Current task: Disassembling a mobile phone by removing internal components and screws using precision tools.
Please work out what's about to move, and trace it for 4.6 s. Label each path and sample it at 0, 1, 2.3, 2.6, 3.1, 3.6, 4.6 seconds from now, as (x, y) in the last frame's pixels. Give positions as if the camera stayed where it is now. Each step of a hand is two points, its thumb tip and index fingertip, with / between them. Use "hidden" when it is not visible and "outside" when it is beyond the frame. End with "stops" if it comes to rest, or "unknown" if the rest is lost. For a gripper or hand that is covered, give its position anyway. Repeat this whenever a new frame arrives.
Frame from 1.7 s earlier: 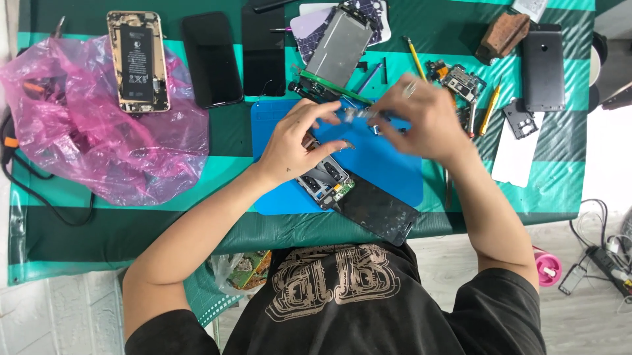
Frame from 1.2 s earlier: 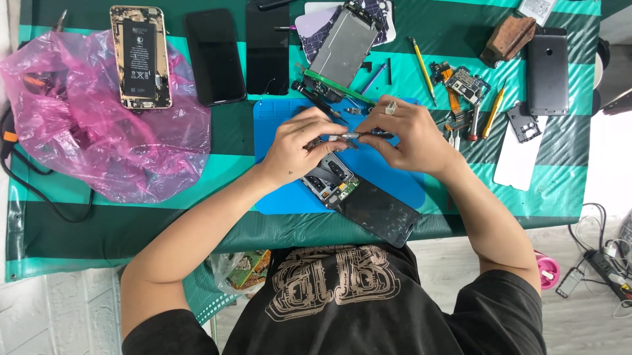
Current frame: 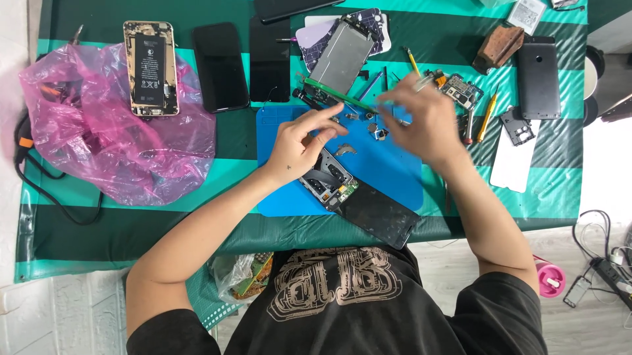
left hand: (332, 129)/(346, 113) (343, 148)/(338, 153) (346, 154)/(346, 148) (343, 152)/(350, 145) stops
right hand: (381, 106)/(376, 99) (345, 144)/(343, 145) (347, 143)/(350, 150) (346, 142)/(353, 149) (348, 143)/(350, 150) (350, 139)/(352, 148) (346, 147)/(352, 153)

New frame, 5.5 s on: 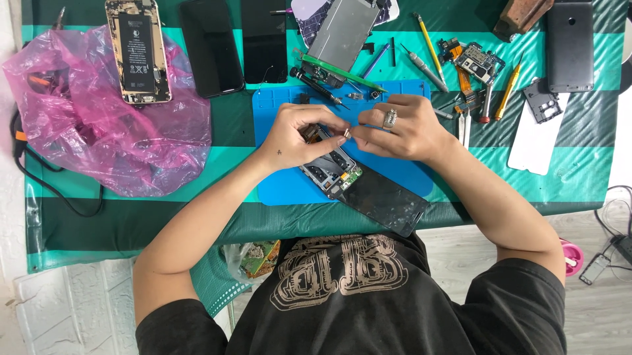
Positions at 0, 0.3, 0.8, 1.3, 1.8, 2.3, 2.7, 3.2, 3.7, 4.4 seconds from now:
small metal card holder: (347, 133) (346, 133) (348, 136) (348, 135) (349, 133) (348, 128) (346, 117) (346, 119) (339, 111) (339, 109)
gray precision screwdriver: (426, 69) (426, 69) (426, 69) (426, 69) (426, 69) (426, 69) (426, 69) (426, 69) (424, 64) (373, 111)
left hand: (345, 137)/(349, 130) (346, 135)/(350, 129) (347, 139)/(353, 134) (350, 136)/(350, 134) (350, 136)/(351, 133) (345, 131)/(350, 125) (344, 124)/(349, 113) (344, 125)/(349, 115) (336, 116)/(342, 105) (335, 115)/(341, 101)
right hand: (353, 137)/(353, 136) (353, 135)/(355, 137) (348, 140)/(356, 138) (351, 137)/(356, 135) (352, 135)/(355, 137) (363, 133)/(365, 130) (436, 27)/(439, 34) (419, 43)/(424, 44) (417, 61)/(423, 56) (364, 113)/(362, 105)

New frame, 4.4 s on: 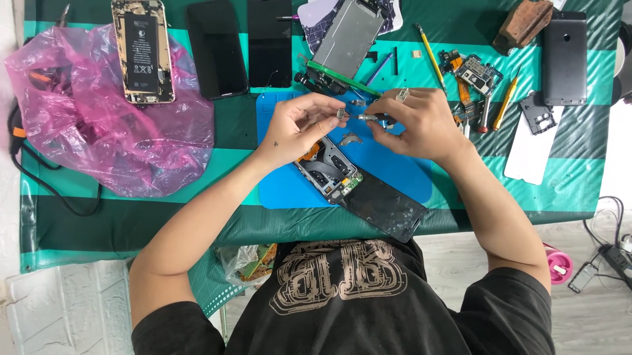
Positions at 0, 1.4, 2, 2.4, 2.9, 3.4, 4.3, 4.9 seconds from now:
curved metal bracket: (351, 139) (351, 139) (353, 132) (348, 124) (353, 118) (349, 116) (349, 104) (347, 119)
small metal card holder: (343, 114) (358, 133) hidden hidden hidden hidden hidden hidden
gray precision screwdriver: (380, 118) (386, 137) (386, 131) (393, 132) (390, 113) (388, 115) (396, 106) (388, 114)
left hand: (338, 120)/(345, 107) (337, 127)/(349, 116) (349, 136)/(356, 126) (345, 130)/(352, 119) (345, 124)/(354, 118) (342, 120)/(348, 119) (333, 106)/(339, 99) (342, 114)/(347, 114)
right hand: (367, 119)/(365, 112) (378, 141)/(378, 131) (374, 137)/(377, 129) (386, 136)/(384, 136) (354, 123)/(355, 126) (348, 122)/(350, 125) (357, 111)/(353, 113) (351, 117)/(348, 120)

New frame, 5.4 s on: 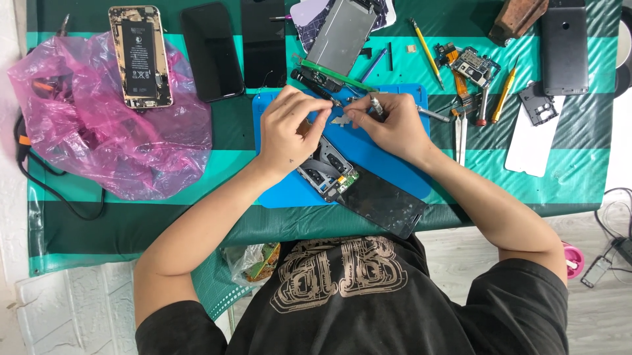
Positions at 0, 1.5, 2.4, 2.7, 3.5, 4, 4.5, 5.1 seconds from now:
curved metal bracket: (342, 120) (348, 114) (339, 117) (340, 119) (339, 117) (336, 110) (339, 108) (340, 106)
gray precision screwdriver: (376, 107) (376, 106) hidden hidden hidden (364, 128) hidden hidden
left hand: (330, 107)/(333, 108) (343, 127)/(347, 109) (334, 121)/(333, 123) (338, 124)/(336, 127) (338, 123)/(334, 124) (333, 115)/(332, 110) (332, 115)/(338, 102) (333, 110)/(338, 106)
right hand: (350, 109)/(347, 111) (355, 103)/(352, 120) (342, 123)/(342, 113) (342, 121)/(339, 114) (344, 120)/(338, 112) (345, 115)/(342, 109) (347, 110)/(342, 102) (345, 109)/(346, 108)

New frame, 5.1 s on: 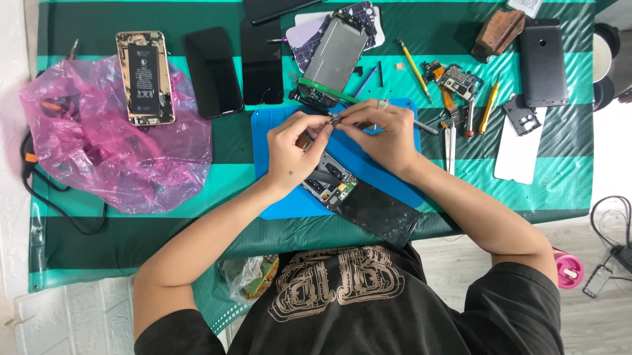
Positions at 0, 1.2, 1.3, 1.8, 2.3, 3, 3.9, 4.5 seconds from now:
curved metal bracket: (335, 120) (340, 131) (340, 130) (341, 134) (340, 131) (334, 119) (334, 134) (335, 131)
left hand: (328, 124)/(332, 120) (333, 131)/(338, 134) (334, 130)/(339, 132) (333, 132)/(337, 135) (335, 130)/(337, 133) (334, 129)/(326, 119) (336, 136)/(339, 140) (332, 131)/(332, 136)
right hand: (340, 123)/(340, 122) (340, 130)/(347, 132) (342, 131)/(350, 131) (340, 134)/(352, 135) (337, 134)/(347, 128) (342, 120)/(338, 119) (336, 138)/(335, 136) (336, 132)/(336, 129)

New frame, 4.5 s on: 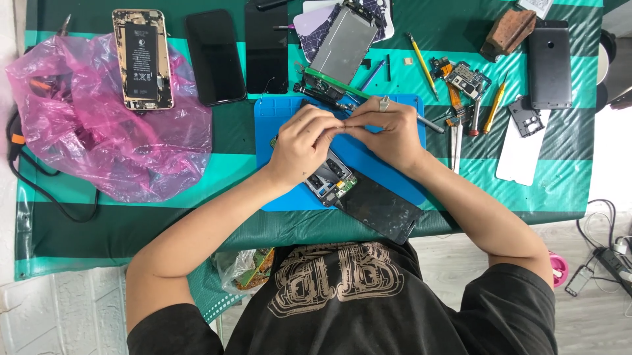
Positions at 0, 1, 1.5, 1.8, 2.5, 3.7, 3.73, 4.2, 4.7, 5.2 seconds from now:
curved metal bracket: (343, 124) (343, 122) (344, 127) (346, 130) (348, 132) stops
left hand: (340, 125)/(340, 129) (333, 120)/(336, 122) (340, 124)/(343, 132) (339, 126)/(343, 137) (336, 125)/(342, 137) (343, 133)/(347, 143) (344, 133)/(347, 144) (344, 134)/(344, 144) (341, 130)/(342, 139) (340, 128)/(340, 135)
right hand: (343, 125)/(344, 123) (351, 126)/(345, 119) (347, 126)/(341, 122) (349, 130)/(349, 128) (357, 136)/(352, 135) stops

